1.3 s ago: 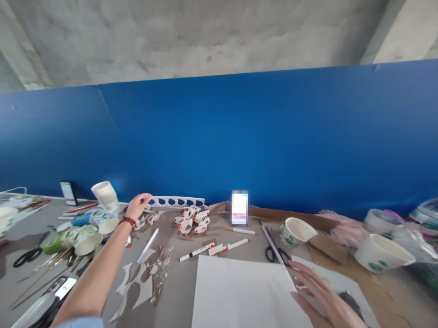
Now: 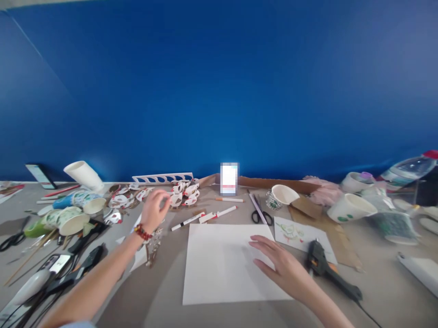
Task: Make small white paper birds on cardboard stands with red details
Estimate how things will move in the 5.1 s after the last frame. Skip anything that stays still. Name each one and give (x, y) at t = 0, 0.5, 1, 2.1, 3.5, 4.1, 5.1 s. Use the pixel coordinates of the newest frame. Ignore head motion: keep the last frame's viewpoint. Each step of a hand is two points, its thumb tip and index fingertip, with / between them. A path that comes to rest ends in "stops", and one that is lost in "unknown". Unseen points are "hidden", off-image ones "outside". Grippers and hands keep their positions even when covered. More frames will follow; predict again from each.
large white foam board: (234, 261) (235, 261) (237, 264) (236, 268) (238, 270) (241, 270) (236, 258)
left hand: (168, 198)/(168, 196) (193, 265)/(190, 243) (188, 268)/(186, 246) (195, 253)/(196, 251) (196, 257)/(200, 247) (209, 255)/(214, 246) (195, 251)/(196, 243)
right hand: (258, 257)/(249, 244) (258, 261)/(253, 249) (271, 246)/(266, 236) (270, 248)/(266, 239) (266, 248)/(263, 241) (261, 250)/(256, 244) (271, 256)/(267, 243)

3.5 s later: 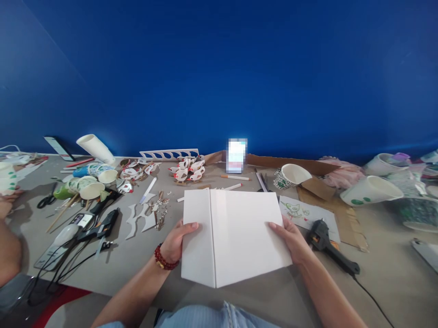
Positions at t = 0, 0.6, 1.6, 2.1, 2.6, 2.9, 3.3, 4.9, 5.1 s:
large white foam board: (237, 236) (239, 236) (235, 225) (238, 222) (246, 204) (251, 188) (257, 188) (295, 197) (289, 186)
left hand: (198, 225)/(203, 217) (210, 223)/(216, 217) (197, 219)/(199, 213) (198, 217)/(198, 211) (203, 210)/(204, 202) (219, 202)/(221, 193) (224, 200)/(225, 194) (222, 197)/(222, 192) (218, 196)/(218, 192)
right hand: (268, 223)/(265, 217) (263, 224)/(258, 219) (272, 229)/(270, 218) (280, 232)/(277, 220) (255, 228)/(248, 209) (244, 212)/(243, 197) (241, 211)/(243, 202) (244, 216)/(247, 207) (249, 207)/(243, 205)

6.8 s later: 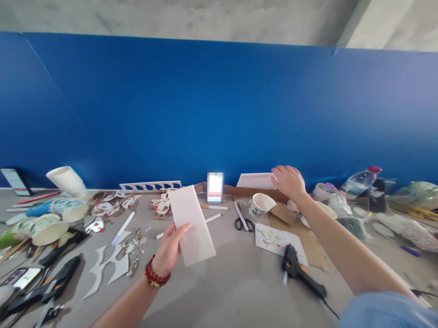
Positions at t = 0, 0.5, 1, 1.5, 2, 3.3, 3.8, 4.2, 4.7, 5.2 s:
narrow white foam board piece: (192, 225) (193, 226) (193, 225) (192, 225) hidden (213, 289) (212, 278) stops
white craft knife: (241, 215) (241, 215) (241, 215) (241, 215) (241, 215) (241, 215) (241, 215) (241, 215) (234, 206) (241, 217)
right hand: (274, 176)/(273, 172) (275, 177)/(269, 169) (272, 173)/(271, 170) (261, 179)/(259, 176) (221, 247)/(220, 236) (214, 296)/(213, 260) (211, 291)/(211, 252) (210, 293)/(211, 253) (235, 213)/(236, 203) (240, 209)/(234, 208)

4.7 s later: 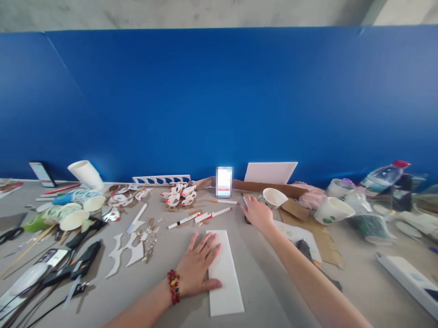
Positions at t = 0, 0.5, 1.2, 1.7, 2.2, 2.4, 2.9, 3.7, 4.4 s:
white craft knife: (244, 200) (252, 211) (242, 259) (241, 257) (240, 256) (239, 256) (239, 258) (240, 258) (249, 247)
white bird on cardboard stand: hidden hidden hidden hidden (160, 188) (160, 190) (158, 190) (164, 204) (210, 236)
white bird on cardboard stand: hidden hidden hidden hidden hidden hidden hidden (174, 201) (224, 238)
left hand: (220, 287)/(223, 247) (221, 289)/(222, 245) (223, 286)/(222, 239) (169, 195)/(172, 190) (158, 186)/(159, 186) (158, 188)/(159, 188) (156, 188)/(157, 189) (159, 200)/(161, 200) (202, 231)/(205, 229)
right hand: (246, 207)/(246, 198) (251, 203)/(245, 203) (226, 245)/(220, 238) (226, 243)/(219, 235) (226, 243)/(220, 235) (226, 243)/(219, 235) (227, 243)/(219, 235) (226, 244)/(219, 236) (228, 239)/(229, 227)

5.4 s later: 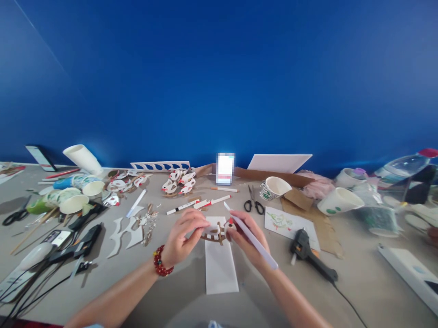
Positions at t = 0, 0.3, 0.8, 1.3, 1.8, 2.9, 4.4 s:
white craft knife: (253, 239) (258, 236) (261, 228) (255, 229) (243, 226) (247, 231) (209, 202)
white bird on cardboard stand: (213, 229) (209, 231) (205, 234) stops
white bird on cardboard stand: (228, 229) (231, 228) (239, 218) (233, 219) (223, 217) (227, 222) (198, 204)
left hand: (202, 228)/(211, 227) (198, 226)/(206, 224) (180, 200)/(179, 191) (170, 190)/(164, 175) (170, 183)/(173, 176) (172, 196)/(175, 187) unknown
right hand: (231, 228)/(231, 214) (235, 226)/(234, 213) (241, 216)/(239, 204) (235, 217)/(233, 206) (226, 215)/(224, 204) (230, 221)/(226, 209) (198, 198)/(194, 185)

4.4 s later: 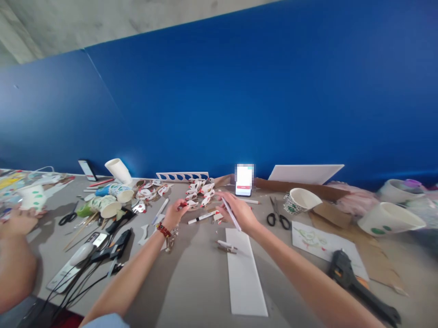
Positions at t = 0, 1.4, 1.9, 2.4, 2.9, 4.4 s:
white craft knife: (230, 212) (276, 251) (278, 258) (265, 235) stops
white bird on cardboard stand: (227, 246) (227, 246) (227, 246) (233, 247) (238, 240) (234, 245)
right hand: (219, 208)/(215, 195) (259, 241)/(253, 227) (283, 251)/(265, 239) (260, 256)/(249, 242) (248, 253)/(242, 235) (244, 261)/(234, 250)

